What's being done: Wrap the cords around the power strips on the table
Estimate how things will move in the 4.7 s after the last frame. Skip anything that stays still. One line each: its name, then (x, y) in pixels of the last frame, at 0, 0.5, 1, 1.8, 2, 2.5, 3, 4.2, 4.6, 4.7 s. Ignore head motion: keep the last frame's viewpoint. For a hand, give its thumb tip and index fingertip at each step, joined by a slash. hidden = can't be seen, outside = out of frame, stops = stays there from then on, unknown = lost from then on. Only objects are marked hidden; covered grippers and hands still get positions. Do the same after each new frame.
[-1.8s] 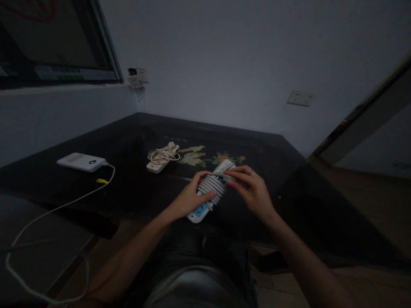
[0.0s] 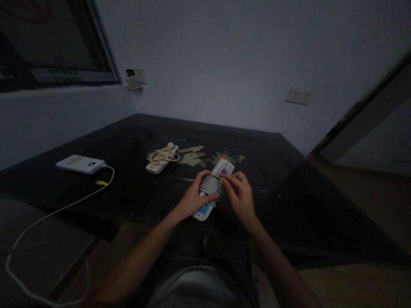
white power strip with blue sockets: (212, 187) (213, 186) (214, 190) (215, 188) (217, 186) (216, 192) (225, 190) (264, 171) stops
left hand: (218, 196)/(211, 174) (218, 196)/(212, 174) (219, 202)/(211, 176) (217, 192)/(209, 177) (219, 194)/(208, 175) (210, 178)/(216, 177) (223, 177)/(225, 177) (244, 191)/(249, 186) stops
right hand: (225, 181)/(218, 175) (227, 181)/(218, 175) (224, 182)/(218, 180) (223, 212)/(231, 192) (210, 215)/(230, 190) (217, 215)/(231, 189) (223, 208)/(238, 186) (262, 180)/(274, 170) stops

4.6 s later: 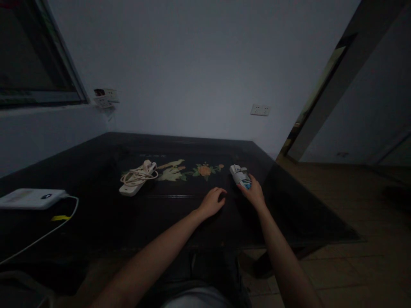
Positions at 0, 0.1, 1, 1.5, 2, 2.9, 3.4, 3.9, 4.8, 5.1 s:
cream Philips power strip with cord: (137, 180) (137, 180) (137, 180) (137, 180) (137, 180) (163, 182) (202, 200) (203, 200) (193, 203) (192, 204)
left hand: (224, 199)/(228, 194) (224, 199)/(228, 194) (224, 199)/(228, 196) (222, 194)/(226, 190) (131, 164)/(133, 164) (158, 173)/(160, 172) (192, 193)/(198, 190) (191, 179)/(194, 178) (194, 181)/(196, 179) (195, 185)/(196, 183)
right hand: (239, 184)/(250, 175) (240, 184)/(250, 175) (241, 187)/(246, 176) (240, 184)/(247, 175) (204, 178)/(202, 175) (164, 180)/(163, 172) (211, 201)/(209, 189) (214, 176)/(212, 179) (199, 191)/(204, 196) (198, 191)/(204, 199)

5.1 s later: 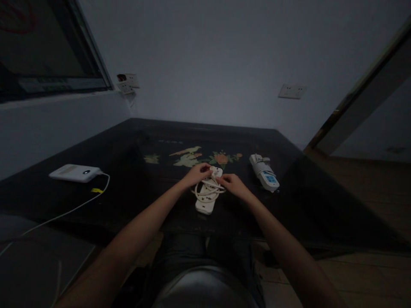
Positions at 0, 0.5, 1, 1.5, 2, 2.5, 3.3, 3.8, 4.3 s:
right hand: (216, 179)/(221, 187) (219, 175)/(223, 182) (221, 172)/(222, 178) (221, 167)/(222, 174) (221, 166)/(221, 173) (222, 170)/(220, 171) (216, 178)/(215, 171) (224, 174)/(225, 171) (228, 175)/(228, 172)

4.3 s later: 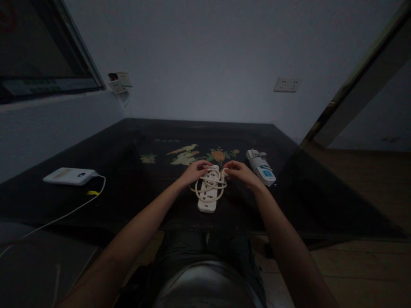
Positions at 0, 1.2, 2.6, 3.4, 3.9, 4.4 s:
left hand: (209, 170)/(212, 167) (217, 182)/(221, 178) (219, 180)/(220, 178) (209, 203)/(212, 196) (209, 202)/(207, 190) (139, 171)/(146, 171)
right hand: (224, 172)/(224, 169) (220, 171)/(219, 168) (216, 182)/(216, 183) (227, 161)/(227, 168) (238, 175)/(236, 179) (236, 201)/(233, 203)

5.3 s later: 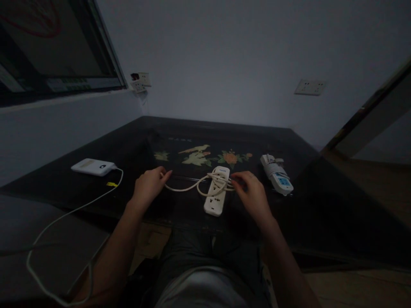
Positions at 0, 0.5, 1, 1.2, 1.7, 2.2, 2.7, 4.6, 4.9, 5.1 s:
cream Philips power strip with cord: (217, 190) (218, 192) (219, 191) (219, 191) (217, 191) (218, 190) (225, 190) (227, 184) (233, 184) (236, 184)
left hand: (174, 174)/(167, 177) (209, 179)/(211, 181) (187, 176)/(191, 174) (194, 181)/(203, 180) (207, 176)/(208, 177) (203, 183)/(207, 178) (206, 179)/(211, 176) (217, 172)/(217, 169) (217, 181)/(220, 175) (210, 184)/(214, 177)
right hand: (234, 181)/(230, 178) (227, 176)/(225, 174) (233, 180)/(229, 180) (231, 181)/(228, 180) (223, 207)/(221, 200) (206, 211)/(206, 195) (223, 209)/(218, 208) (232, 202)/(244, 184) (235, 201)/(248, 184) (237, 201)/(251, 185)

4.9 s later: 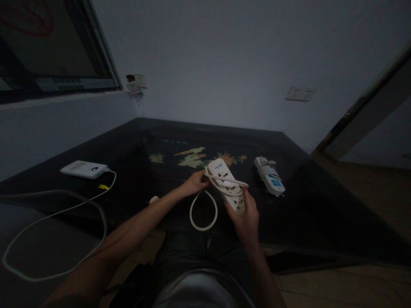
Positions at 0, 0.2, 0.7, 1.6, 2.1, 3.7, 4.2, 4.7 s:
cream Philips power strip with cord: (227, 186) (231, 186) (243, 185) (253, 191) (252, 186) (232, 200) (221, 208) (218, 201)
left hand: (212, 183)/(215, 177) (205, 185)/(209, 179) (162, 209)/(150, 209) (147, 160)/(148, 154) (193, 160)/(206, 164) (216, 195)/(217, 189) (212, 188)/(213, 175) (210, 171)/(214, 163)
right hand: (229, 202)/(241, 186) (231, 202)/(244, 187) (241, 201)/(254, 188) (256, 208)/(251, 195) (248, 209)/(261, 189) (230, 222)/(250, 201) (226, 231)/(241, 204) (226, 225)/(235, 198)

